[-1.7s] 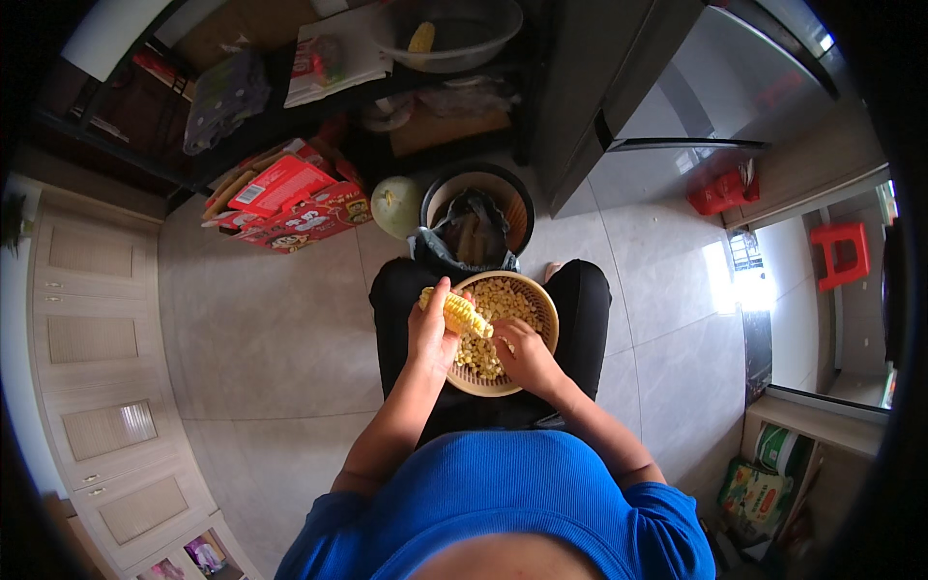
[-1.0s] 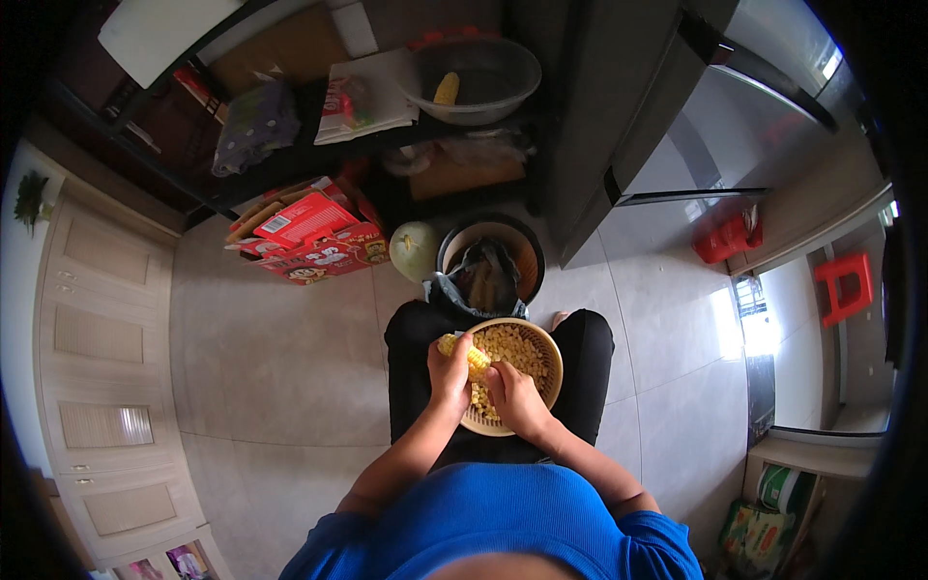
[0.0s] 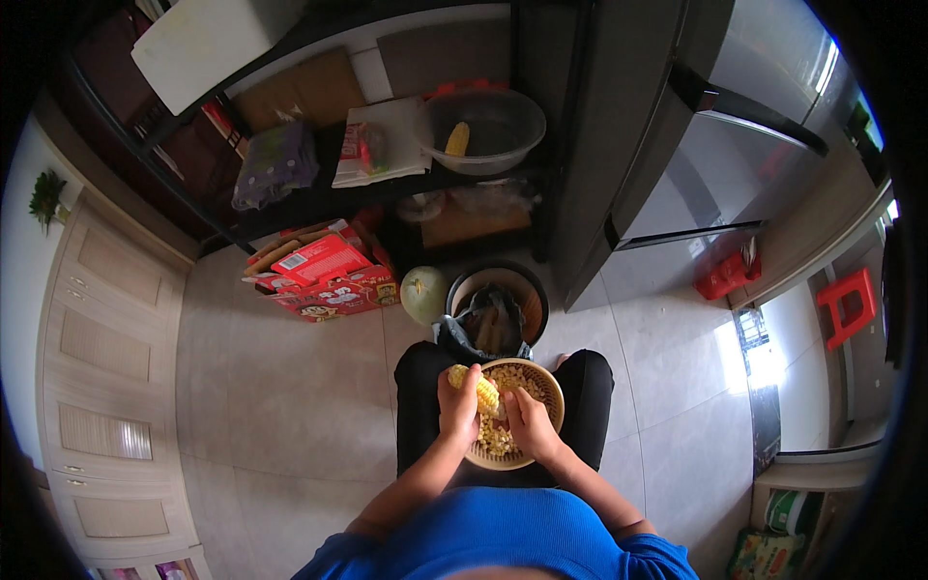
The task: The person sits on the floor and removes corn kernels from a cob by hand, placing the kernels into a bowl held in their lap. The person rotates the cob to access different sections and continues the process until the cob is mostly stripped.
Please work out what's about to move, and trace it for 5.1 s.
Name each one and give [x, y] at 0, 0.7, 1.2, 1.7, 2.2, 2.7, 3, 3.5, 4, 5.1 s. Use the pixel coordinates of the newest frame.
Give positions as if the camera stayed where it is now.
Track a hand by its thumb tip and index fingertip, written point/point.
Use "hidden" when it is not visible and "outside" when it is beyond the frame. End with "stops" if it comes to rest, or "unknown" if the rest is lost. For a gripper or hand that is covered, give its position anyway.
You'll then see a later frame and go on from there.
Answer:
partly shelled yellow corn cob: [477, 390] [494, 407] [493, 403] [494, 409] [479, 396] [473, 391] [475, 387] [469, 386] [479, 381] [480, 383]
left hand: [476, 365]/[467, 367] [499, 422]/[493, 399] [499, 417]/[493, 398] [486, 403]/[502, 410] [465, 383]/[466, 385] [469, 373]/[463, 370] [466, 365]/[461, 364] [458, 350]/[456, 353] [469, 357]/[467, 354] [469, 358]/[465, 358]
right hand: [505, 397]/[503, 399] [538, 377]/[533, 376] [512, 388]/[512, 401] [525, 386]/[515, 397] [519, 408]/[509, 403] [495, 404]/[499, 400] [506, 391]/[503, 394] [509, 400]/[507, 403] [507, 389]/[504, 385] [507, 393]/[499, 390]

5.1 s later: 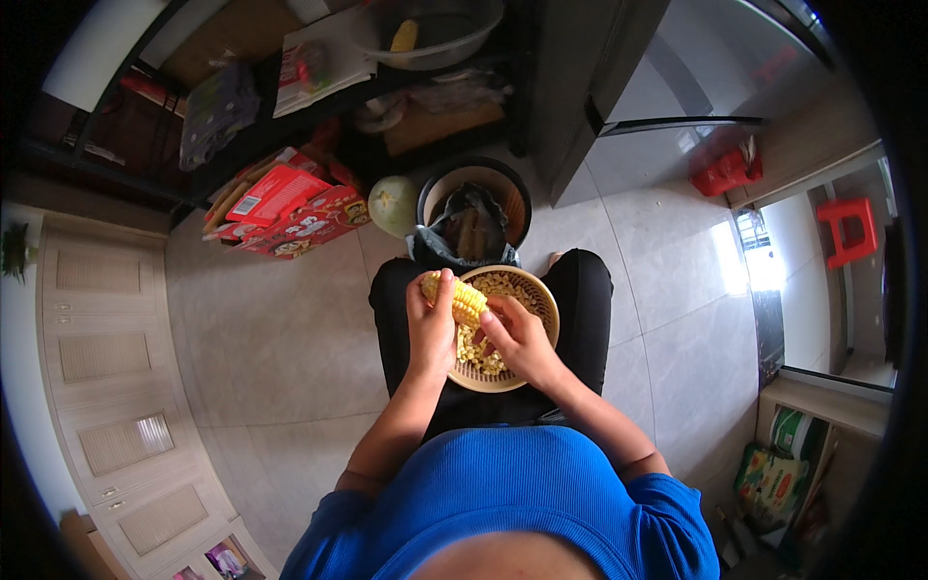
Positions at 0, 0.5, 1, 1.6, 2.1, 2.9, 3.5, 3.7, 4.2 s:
partly shelled yellow corn cob: [460, 300] [461, 295] [466, 300] [458, 299] [482, 297] [485, 306] [480, 302] [475, 298] [470, 298]
left hand: [442, 273]/[440, 273] [441, 269]/[444, 272] [445, 273]/[443, 273] [443, 273]/[437, 273] [472, 291]/[464, 296] [479, 310]/[481, 296] [480, 310]/[475, 299] [474, 307]/[467, 292] [475, 307]/[466, 299]
right hand: [491, 309]/[483, 305] [486, 312]/[490, 299] [495, 305]/[495, 304] [497, 308]/[497, 303] [504, 300]/[499, 279] [507, 286]/[501, 260] [500, 287]/[497, 273] [498, 285]/[493, 274] [488, 298]/[486, 283]

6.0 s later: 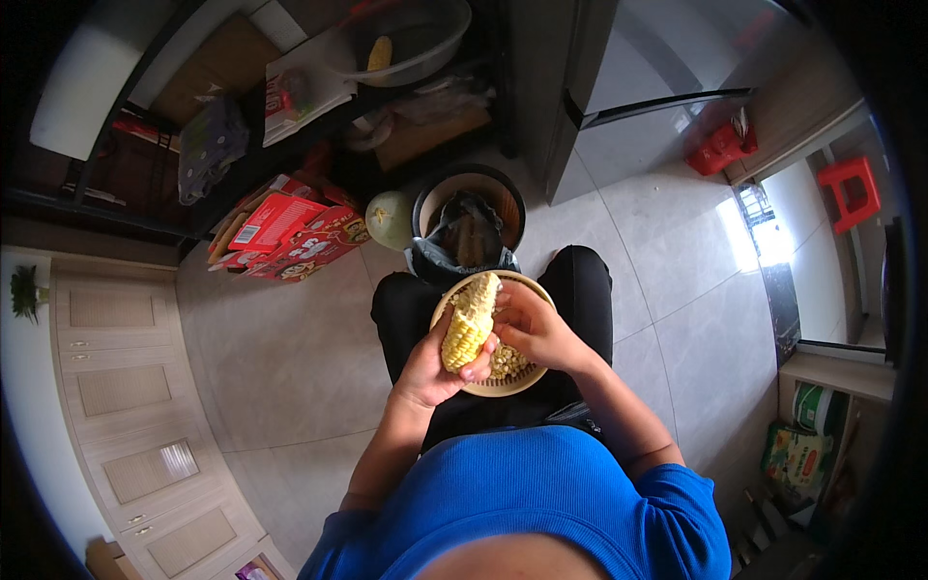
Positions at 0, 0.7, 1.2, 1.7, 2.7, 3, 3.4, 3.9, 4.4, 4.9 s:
partly shelled yellow corn cob: [470, 320] [445, 326] [446, 311] [447, 308] [463, 297] [459, 299] [458, 302] [457, 303] [462, 305] [453, 306]
left hand: [445, 305]/[488, 316] [410, 282]/[425, 286] [406, 286]/[415, 282] [407, 278]/[418, 281] [429, 275]/[447, 262] [428, 277]/[443, 263] [423, 274]/[441, 265] [425, 275]/[441, 266] [434, 272]/[451, 265] [423, 269]/[442, 265]
right hand: [496, 319]/[485, 292] [490, 349]/[483, 325] [460, 335]/[469, 306] [469, 330]/[474, 312] [476, 307]/[473, 291] [475, 313]/[477, 286] [470, 319]/[473, 290] [472, 316]/[466, 297] [477, 322]/[472, 297] [480, 329]/[488, 316]

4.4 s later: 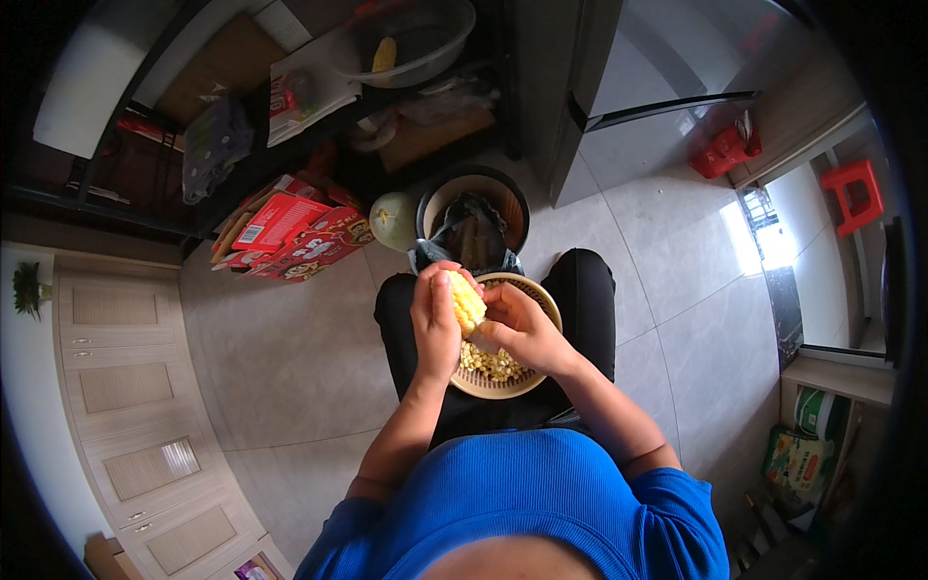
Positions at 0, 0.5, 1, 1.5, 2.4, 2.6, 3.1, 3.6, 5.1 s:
partly shelled yellow corn cob: [465, 307] [457, 308] [457, 310] [455, 311] [456, 302] [459, 306] [459, 300] [458, 295] [444, 328]
left hand: [438, 274]/[455, 267] [428, 271]/[446, 267] [428, 276]/[448, 279] [424, 278]/[444, 279] [417, 258]/[446, 267] [419, 259]/[441, 264] [426, 256]/[439, 264] [430, 258]/[438, 262] [469, 302]/[459, 280]
right hand: [481, 324]/[476, 299] [484, 331]/[492, 319] [472, 325]/[475, 306] [472, 333]/[479, 311] [496, 319]/[488, 310] [487, 308]/[485, 298] [467, 313]/[471, 295] [464, 313]/[472, 293] [502, 346]/[491, 334]

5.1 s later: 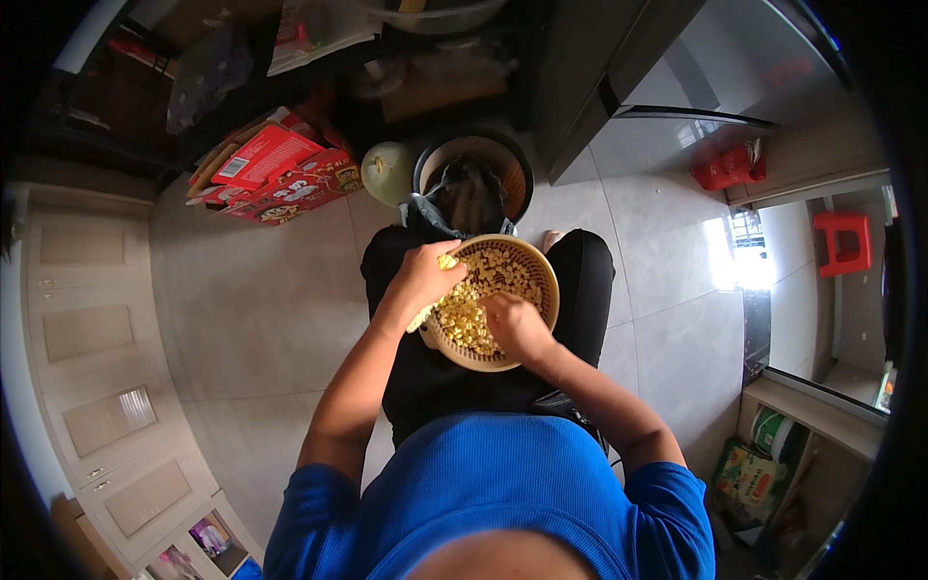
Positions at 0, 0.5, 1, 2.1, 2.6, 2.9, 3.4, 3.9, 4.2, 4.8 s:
partly shelled yellow corn cob: [434, 290] [438, 287] [473, 273] [488, 265] [481, 255] [475, 239] [480, 254] [486, 256] [483, 246] [478, 250]
left hand: [465, 267]/[456, 241] [442, 241]/[449, 248] [451, 235]/[465, 232] [491, 286]/[486, 251] [485, 274]/[486, 243] [477, 257]/[484, 231] [472, 263]/[486, 239] [476, 269]/[493, 245] [489, 266]/[484, 233] [487, 273]/[478, 238]
right hand: [491, 317]/[481, 303] [494, 307]/[486, 292] [500, 283]/[488, 286] [517, 280]/[516, 270] [504, 266]/[506, 251] [502, 249]/[501, 236] [507, 254]/[504, 245] [511, 259]/[511, 250] [518, 247]/[513, 236] [504, 258]/[503, 251]

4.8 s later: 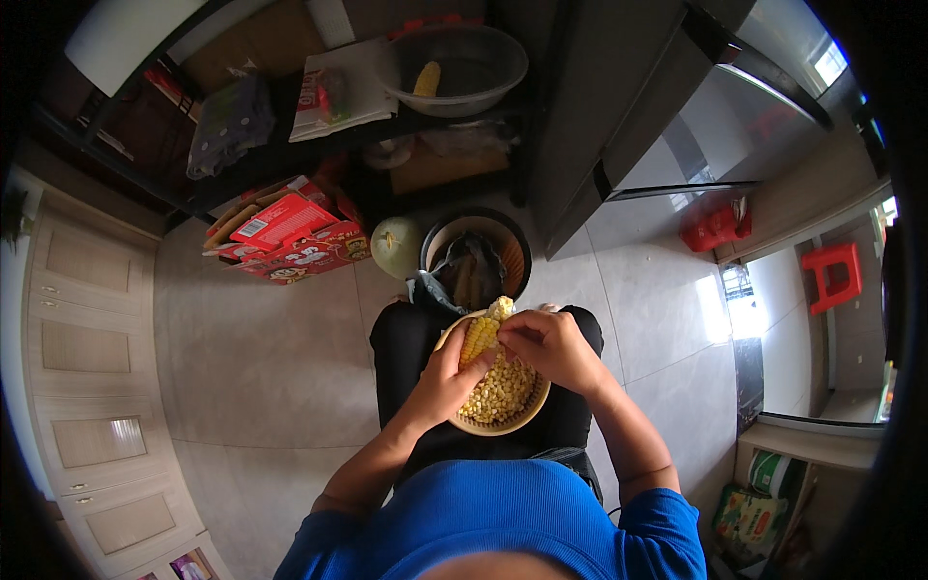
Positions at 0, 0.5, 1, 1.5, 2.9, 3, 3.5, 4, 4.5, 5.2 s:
partly shelled yellow corn cob: [484, 332] [483, 325] [485, 323] [480, 335] [490, 351] [495, 360] [478, 359] [475, 362] [467, 360] [467, 359]
left hand: [492, 352]/[483, 320] [491, 344]/[489, 313] [492, 347]/[486, 314] [472, 342]/[487, 321] [499, 371]/[489, 328] [503, 373]/[492, 337] [480, 363]/[473, 353] [474, 362]/[469, 353] [469, 354]/[461, 355] [463, 352]/[457, 350]
right hand: [507, 340]/[506, 333] [510, 332]/[505, 323] [507, 336]/[506, 325] [513, 368]/[506, 355] [526, 349]/[527, 318] [521, 351]/[516, 325] [506, 347]/[498, 349] [509, 340]/[494, 348] [493, 351]/[483, 349] [488, 363]/[490, 351]

